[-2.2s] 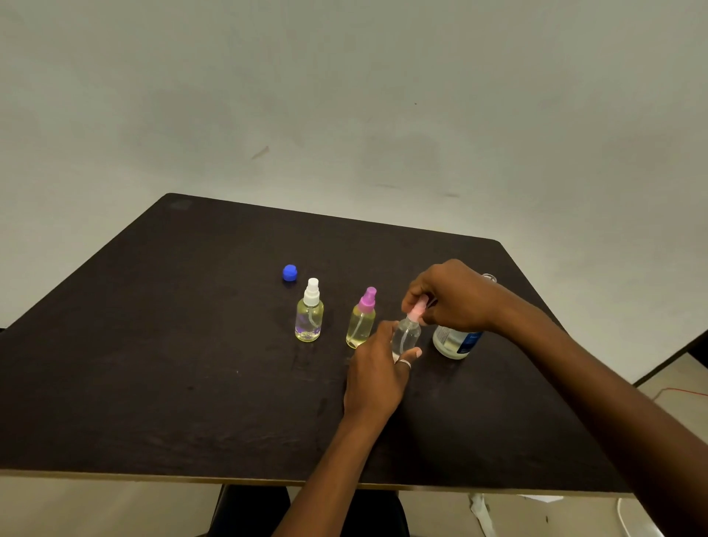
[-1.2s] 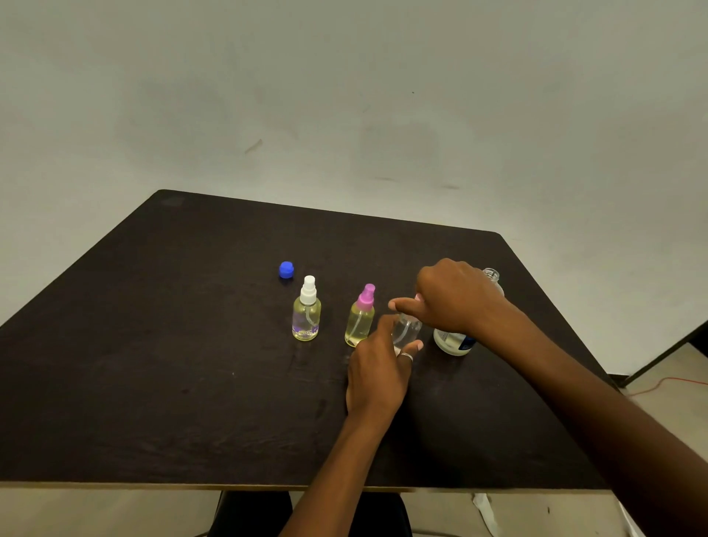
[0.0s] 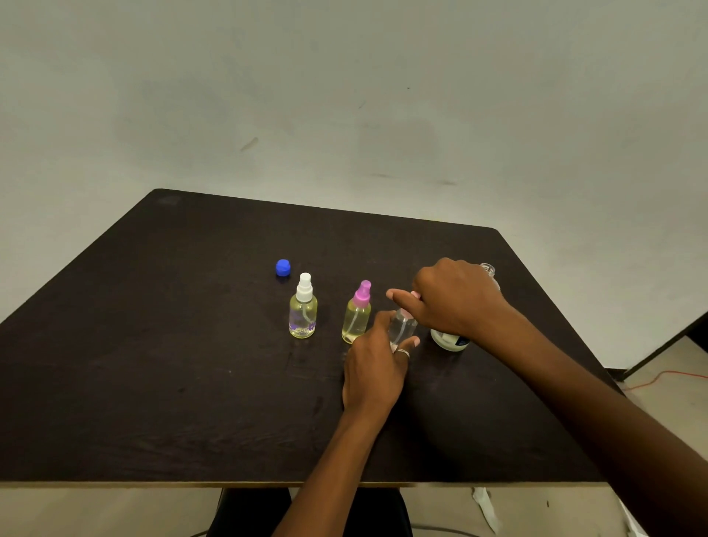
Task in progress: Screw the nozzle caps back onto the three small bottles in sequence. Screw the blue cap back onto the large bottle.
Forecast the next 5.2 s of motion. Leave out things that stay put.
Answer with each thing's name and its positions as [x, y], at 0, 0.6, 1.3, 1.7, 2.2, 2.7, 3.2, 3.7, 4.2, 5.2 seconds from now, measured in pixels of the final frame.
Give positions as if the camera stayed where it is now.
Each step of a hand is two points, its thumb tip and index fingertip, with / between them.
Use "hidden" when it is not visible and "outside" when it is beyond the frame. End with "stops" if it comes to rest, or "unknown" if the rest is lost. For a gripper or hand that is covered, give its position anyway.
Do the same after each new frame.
left hand: [416, 336]/[398, 314] [417, 336]/[398, 315] [417, 335]/[397, 315] [417, 336]/[398, 313] [418, 337]/[399, 317] [405, 344]/[400, 320] [409, 344]/[403, 312] [379, 345]/[361, 331] [339, 351]/[271, 301] [336, 348]/[275, 308]
right hand: [388, 291]/[434, 307] [408, 308]/[400, 306] [396, 309]/[404, 298] [413, 308]/[401, 306] [409, 310]/[406, 305] [407, 310]/[407, 300] [405, 307]/[406, 296] [392, 300]/[412, 277] [330, 244]/[322, 237] [289, 270]/[281, 272]

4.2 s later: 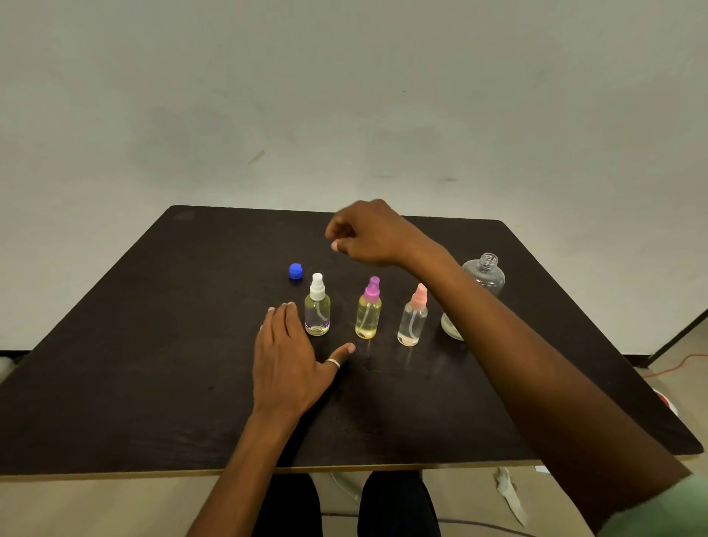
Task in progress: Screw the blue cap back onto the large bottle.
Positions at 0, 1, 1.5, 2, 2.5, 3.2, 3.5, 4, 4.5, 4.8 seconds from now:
blue screw cap: [295, 271] [297, 279] [338, 226] [480, 229] [493, 249] [491, 256] [489, 252] [495, 257] [492, 256] [494, 250]
left hand: [353, 344]/[286, 301] [350, 342]/[291, 309] [352, 341]/[288, 309] [479, 358]/[434, 295] [504, 324]/[438, 281] [487, 320]/[451, 284] stops
right hand: [338, 244]/[330, 238] [301, 272]/[293, 275] [345, 234]/[334, 225] [484, 242]/[468, 229] [497, 261]/[479, 249] [488, 266]/[475, 255] [476, 262]/[492, 258] [474, 238]/[505, 257] [489, 261]/[480, 252] [472, 252]/[515, 256]

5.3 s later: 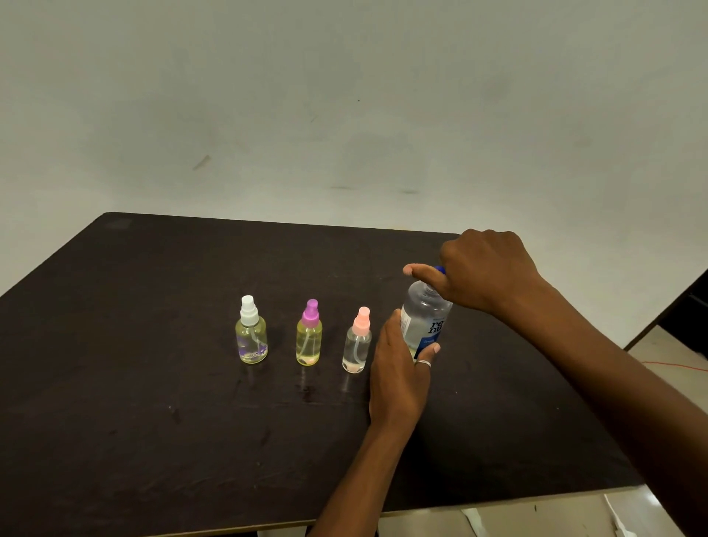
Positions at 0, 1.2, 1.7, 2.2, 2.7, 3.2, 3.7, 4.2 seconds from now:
right hand: [408, 261]/[466, 279] [409, 264]/[463, 278] [438, 283]/[420, 270] [423, 280]/[430, 278] [421, 269]/[449, 281] [427, 261]/[448, 273] [425, 259]/[443, 274] [412, 262]/[443, 285]

